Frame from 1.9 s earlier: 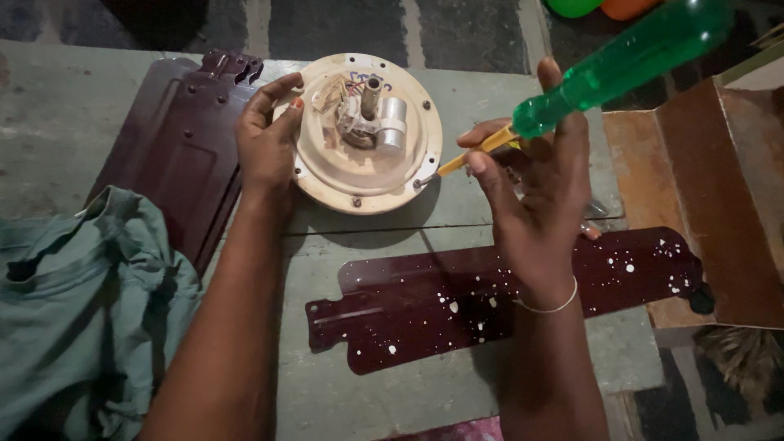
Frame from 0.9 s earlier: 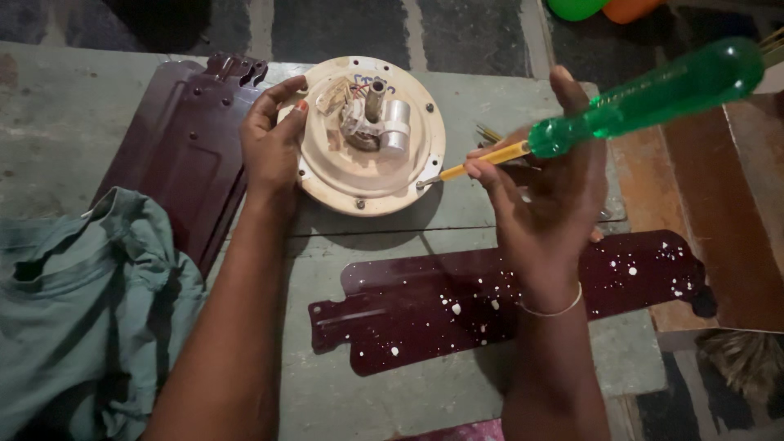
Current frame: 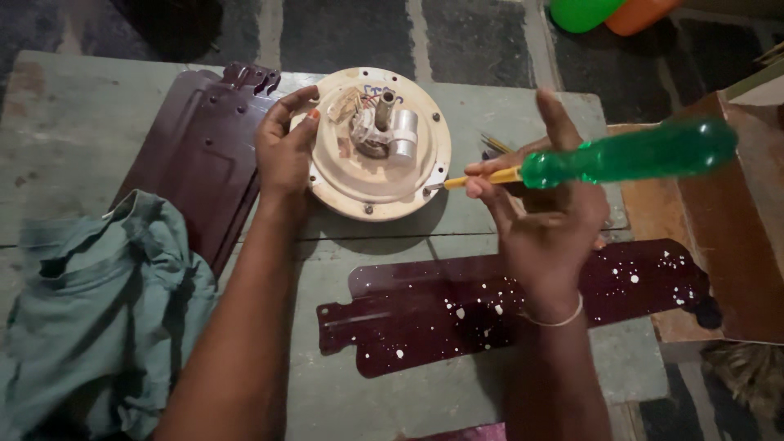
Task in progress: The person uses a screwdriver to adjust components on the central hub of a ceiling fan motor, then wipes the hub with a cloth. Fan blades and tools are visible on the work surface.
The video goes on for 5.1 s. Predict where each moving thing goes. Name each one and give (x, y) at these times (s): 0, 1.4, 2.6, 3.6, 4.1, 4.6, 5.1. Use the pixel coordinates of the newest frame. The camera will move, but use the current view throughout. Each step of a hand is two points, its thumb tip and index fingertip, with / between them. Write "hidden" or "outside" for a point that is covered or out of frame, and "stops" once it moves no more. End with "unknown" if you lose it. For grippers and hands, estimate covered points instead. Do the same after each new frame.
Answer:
green-handled screwdriver with yellow shaft: (576, 164) (586, 116) (587, 128) (593, 130) stops
right hand: (467, 176)/(542, 99) (476, 160)/(539, 90) (479, 161)/(547, 85) (479, 159)/(555, 96) (477, 165)/(584, 88) (475, 163)/(548, 110) (484, 167)/(546, 94)

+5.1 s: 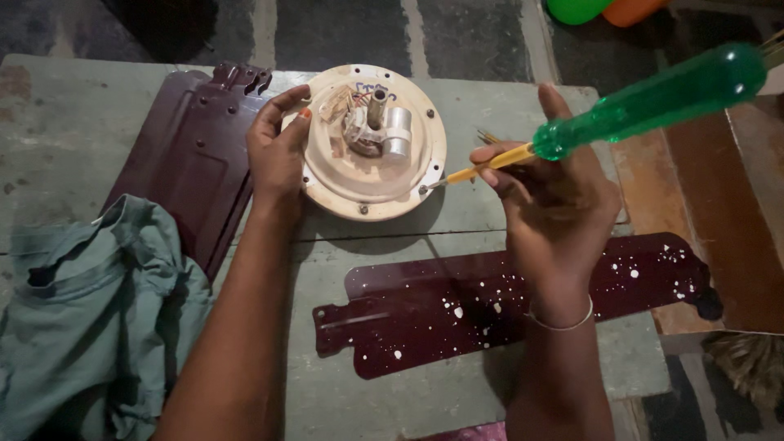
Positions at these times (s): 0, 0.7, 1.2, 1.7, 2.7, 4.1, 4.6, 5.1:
green-handled screwdriver with yellow shaft: (590, 127) (590, 142) (590, 130) (578, 119) (642, 147) (577, 128) (553, 149) (557, 164)
right hand: (479, 163)/(542, 88) (471, 164)/(533, 84) (464, 166)/(519, 96) (471, 165)/(519, 85) (526, 150)/(550, 115) (560, 150)/(565, 144) (546, 171)/(550, 161) (557, 193)/(561, 183)

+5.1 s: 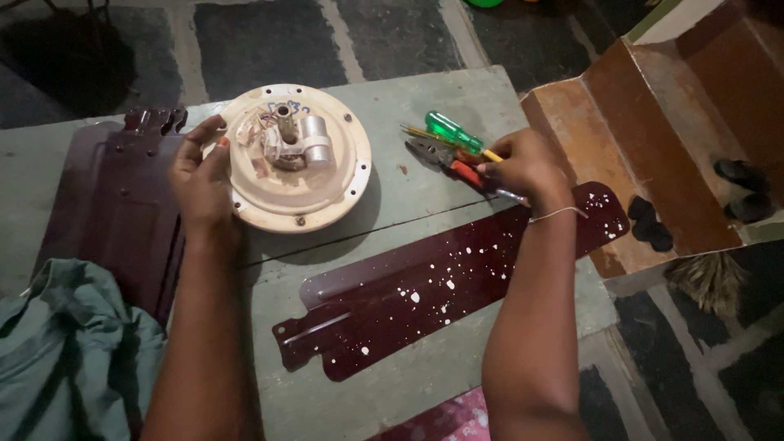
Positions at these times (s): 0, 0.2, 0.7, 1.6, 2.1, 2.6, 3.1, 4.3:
green-handled screwdriver with yellow shaft: (474, 146) (475, 147) (479, 119) (462, 126) stops
silver capacitor in white plastic bracket: (315, 141) (315, 141) (315, 141) (315, 141) (317, 146) (312, 151) (296, 165) (309, 159)
grey-green cloth: (74, 355) (74, 355) (74, 355) (74, 355) (74, 355) (74, 355) (74, 355) (366, 220)
left hand: (229, 143)/(221, 120) (229, 142)/(221, 122) (228, 142)/(220, 121) (228, 143)/(225, 123) (275, 165)/(254, 118) (243, 156)/(245, 117) (220, 150)/(218, 130) (291, 122)/(260, 73)
right hand: (482, 172)/(486, 162) (480, 169)/(486, 160) (489, 130)/(489, 117) (438, 114)/(441, 106) (303, 177)/(339, 86) (300, 183)/(312, 132) (297, 197)/(298, 153) (452, 140)/(387, 135)

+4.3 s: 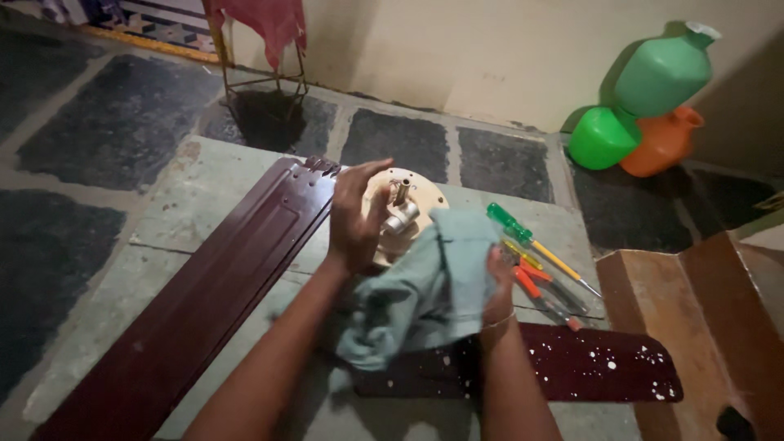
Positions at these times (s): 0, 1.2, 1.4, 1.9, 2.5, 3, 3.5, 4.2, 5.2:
round cream ceiling fan motor: (402, 216) (402, 216) (402, 216) (402, 216) (402, 216) (402, 216) (402, 216) (393, 232) (394, 231)
silver capacitor in white plastic bracket: (401, 217) (375, 207) (374, 204) (407, 219) (410, 223) (417, 178) (373, 169) (375, 175) (386, 176)
grey-green cloth: (423, 288) (446, 285) (429, 280) (423, 304) (426, 298) (419, 303) (416, 298) (429, 315) (419, 335)
left hand: (399, 191)/(392, 160) (384, 222)/(380, 192) (384, 219)/(377, 188) (383, 209)/(381, 197) (411, 241)/(400, 209) (420, 184)/(407, 165) (382, 181)/(360, 156) (377, 211)/(360, 166) (379, 215)/(372, 174)
right hand: (505, 239)/(458, 222) (455, 225)/(469, 216) (440, 218)/(467, 201) (430, 222)/(442, 225) (467, 227)/(475, 214) (431, 227)/(441, 216) (455, 224)/(466, 231) (446, 231)/(465, 222) (415, 238)/(414, 215)

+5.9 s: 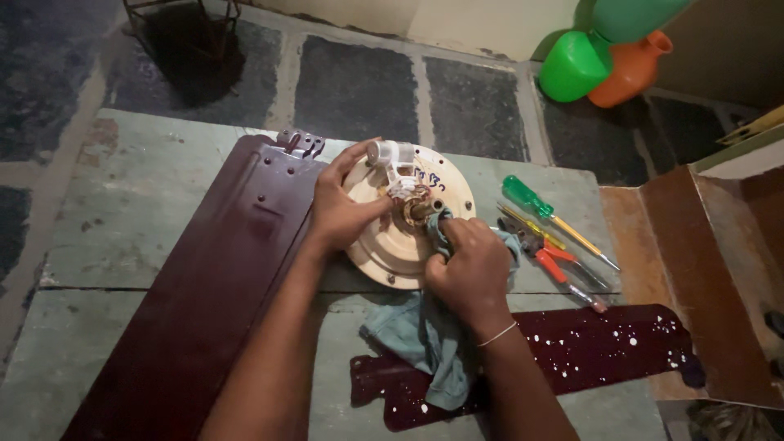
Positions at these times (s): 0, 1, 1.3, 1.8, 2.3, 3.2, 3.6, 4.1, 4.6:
silver capacitor in white plastic bracket: (391, 153) (388, 152) (397, 151) (381, 159) (373, 165) (351, 211) (346, 184) stops
grey-green cloth: (431, 331) (431, 338) (430, 336) (428, 340) (423, 348) (424, 351) (421, 345) (423, 354) (423, 347)
left hand: (394, 201)/(378, 144) (387, 199)/(370, 157) (386, 193)/(368, 159) (374, 175)/(355, 172) (362, 174)/(349, 165) (359, 184)/(375, 186) (318, 139)/(354, 159) (375, 185)/(367, 166) (389, 215)/(371, 148)
right hand: (443, 253)/(443, 232) (445, 250)/(447, 227) (421, 261)/(428, 256) (446, 257)/(451, 239) (419, 282)/(418, 254) (423, 272)/(428, 245) (429, 258)/(443, 234) (383, 298)/(396, 269) (437, 259)/(447, 230)

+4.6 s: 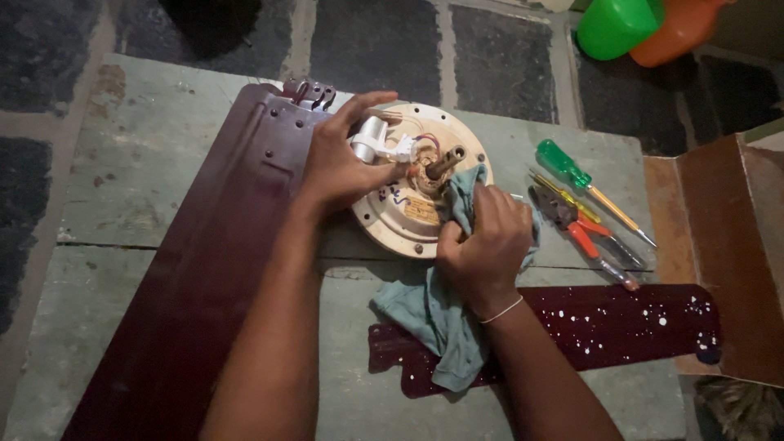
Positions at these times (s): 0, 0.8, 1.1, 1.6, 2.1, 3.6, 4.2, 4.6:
grey-green cloth: (441, 312) (456, 304) (444, 312) stops
left hand: (410, 174)/(393, 99) (415, 171)/(395, 122) stops
right hand: (459, 223)/(473, 192) (495, 236)/(511, 199) (454, 216)/(459, 197) (473, 226)/(480, 221) (453, 208)/(457, 192) (445, 223)/(447, 207) (463, 215)/(465, 193) (471, 207)/(469, 187)

